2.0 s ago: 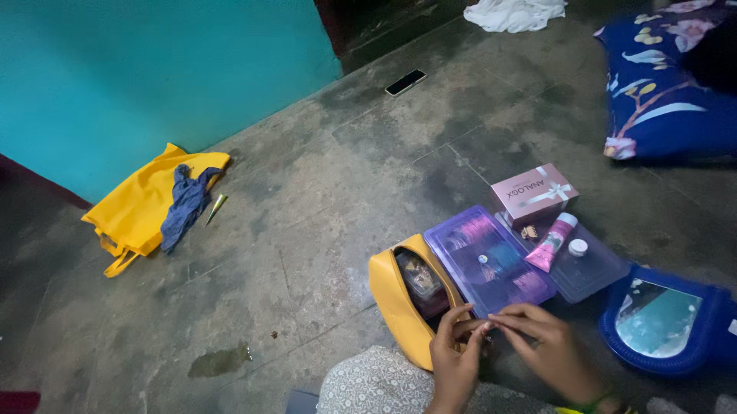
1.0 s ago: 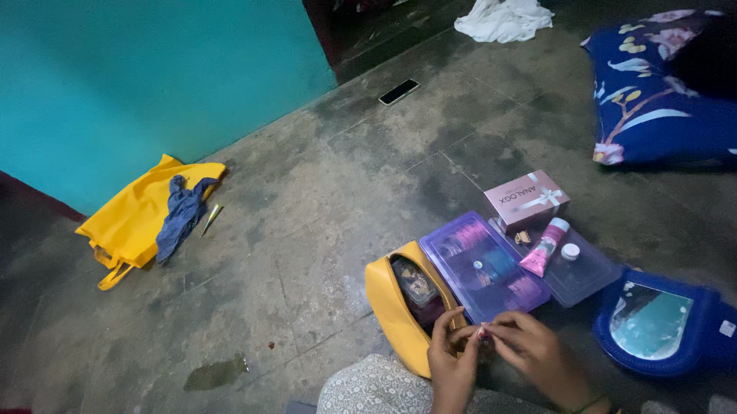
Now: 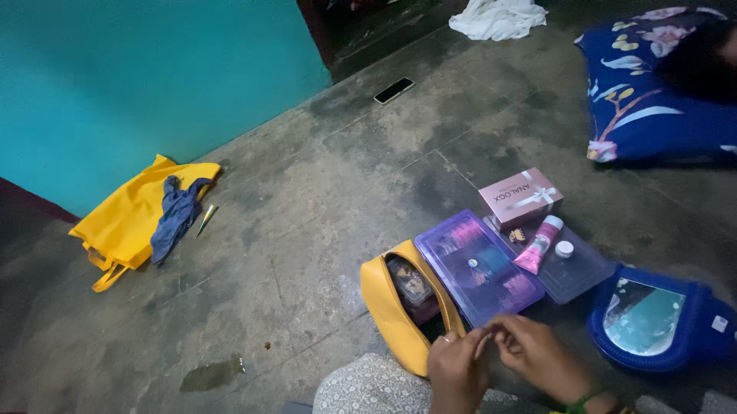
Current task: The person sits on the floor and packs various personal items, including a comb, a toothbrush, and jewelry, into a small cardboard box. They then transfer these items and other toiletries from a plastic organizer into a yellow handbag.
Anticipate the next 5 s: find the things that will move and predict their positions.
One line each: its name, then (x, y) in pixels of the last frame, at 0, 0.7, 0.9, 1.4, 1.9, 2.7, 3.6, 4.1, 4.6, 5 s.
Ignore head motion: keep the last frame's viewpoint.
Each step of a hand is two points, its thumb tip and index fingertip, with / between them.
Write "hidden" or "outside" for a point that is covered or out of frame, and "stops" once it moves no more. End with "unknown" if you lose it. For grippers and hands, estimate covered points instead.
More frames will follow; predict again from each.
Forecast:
gold jewelry with red stone: hidden hidden hidden hidden hidden hidden (499, 355) (489, 358) (502, 350) (518, 345)
left hand: (486, 343)/(485, 331) (498, 353)/(499, 336) (498, 350)/(497, 336) (495, 358)/(497, 338) (494, 352)/(493, 337) (489, 343)/(485, 329) (493, 353)/(492, 340) (491, 342)/(484, 337) (431, 317)/(428, 314) (463, 325)/(459, 314)
right hand: (499, 348)/(492, 330) (512, 347)/(502, 300) (509, 343)/(503, 301) (512, 336)/(518, 292) (512, 337)/(521, 312) (510, 337)/(516, 304) (507, 345)/(515, 311) (513, 360)/(506, 301) (507, 362)/(501, 358) (529, 345)/(503, 301)

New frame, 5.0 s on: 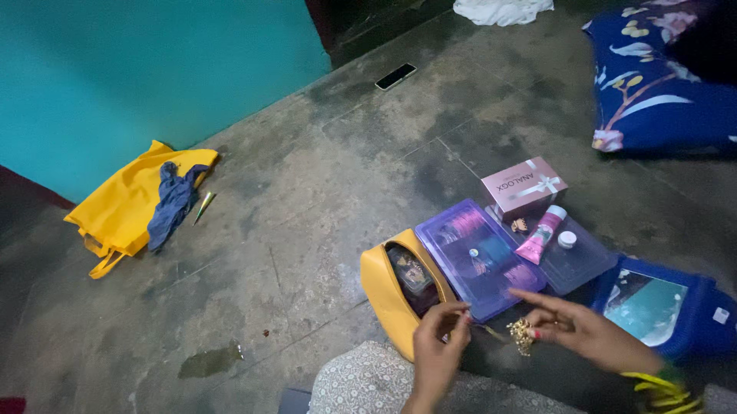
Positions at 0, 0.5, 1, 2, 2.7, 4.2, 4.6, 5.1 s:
gold jewelry with red stone: (521, 335) (510, 331) (490, 328) (479, 316) (429, 301) (440, 337) hidden hidden
pink cosmetic tube: (541, 235) (541, 235) (541, 235) (541, 235) (541, 235) (531, 230) (505, 258) (475, 291)
left hand: (466, 314)/(461, 303) (516, 348)/(505, 316) (495, 335)/(484, 318) (476, 317)/(471, 313) (427, 320)/(379, 291) (409, 322)/(376, 284) stops
right hand: (532, 334)/(506, 291) (519, 343)/(501, 289) (515, 334)/(507, 290) (535, 291)/(511, 289) (435, 268)/(421, 277) (533, 239)/(524, 235) (445, 338)/(448, 320) (447, 333)/(439, 319)

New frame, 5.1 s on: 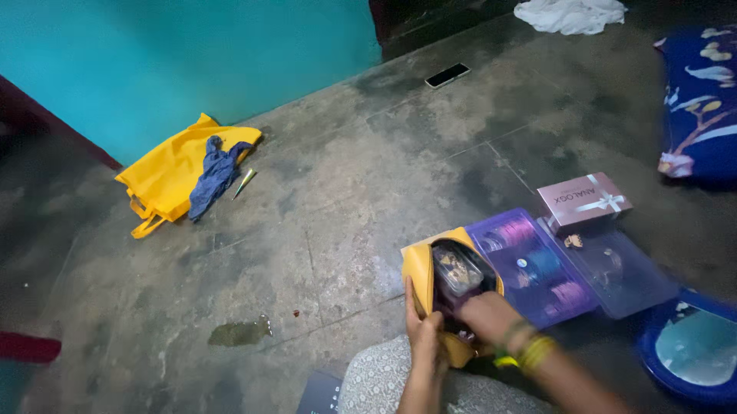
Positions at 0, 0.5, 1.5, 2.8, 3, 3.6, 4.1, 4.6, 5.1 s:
pink cosmetic tube: (513, 299) (478, 327) hidden hidden hidden hidden hidden hidden hidden
yellow zippered pouch: (449, 294) (451, 298) (450, 294) (449, 288) (450, 287) (454, 293) (444, 284) (450, 280) (452, 286)
left hand: (442, 320)/(408, 276) (438, 310)/(404, 282) (482, 353)/(456, 340) (490, 342)/(476, 338) (494, 343)/(483, 339) (500, 346)/(488, 344) (479, 308)/(463, 310) (483, 308)/(473, 315) (485, 310)/(474, 316)
right hand: (478, 339)/(470, 324) (484, 376)/(467, 368) (490, 367)/(481, 349) (502, 360)/(494, 352) (499, 355)/(496, 345) (486, 275)/(486, 263) (487, 302)/(477, 294) (443, 212)/(443, 212) (424, 217)/(425, 217)

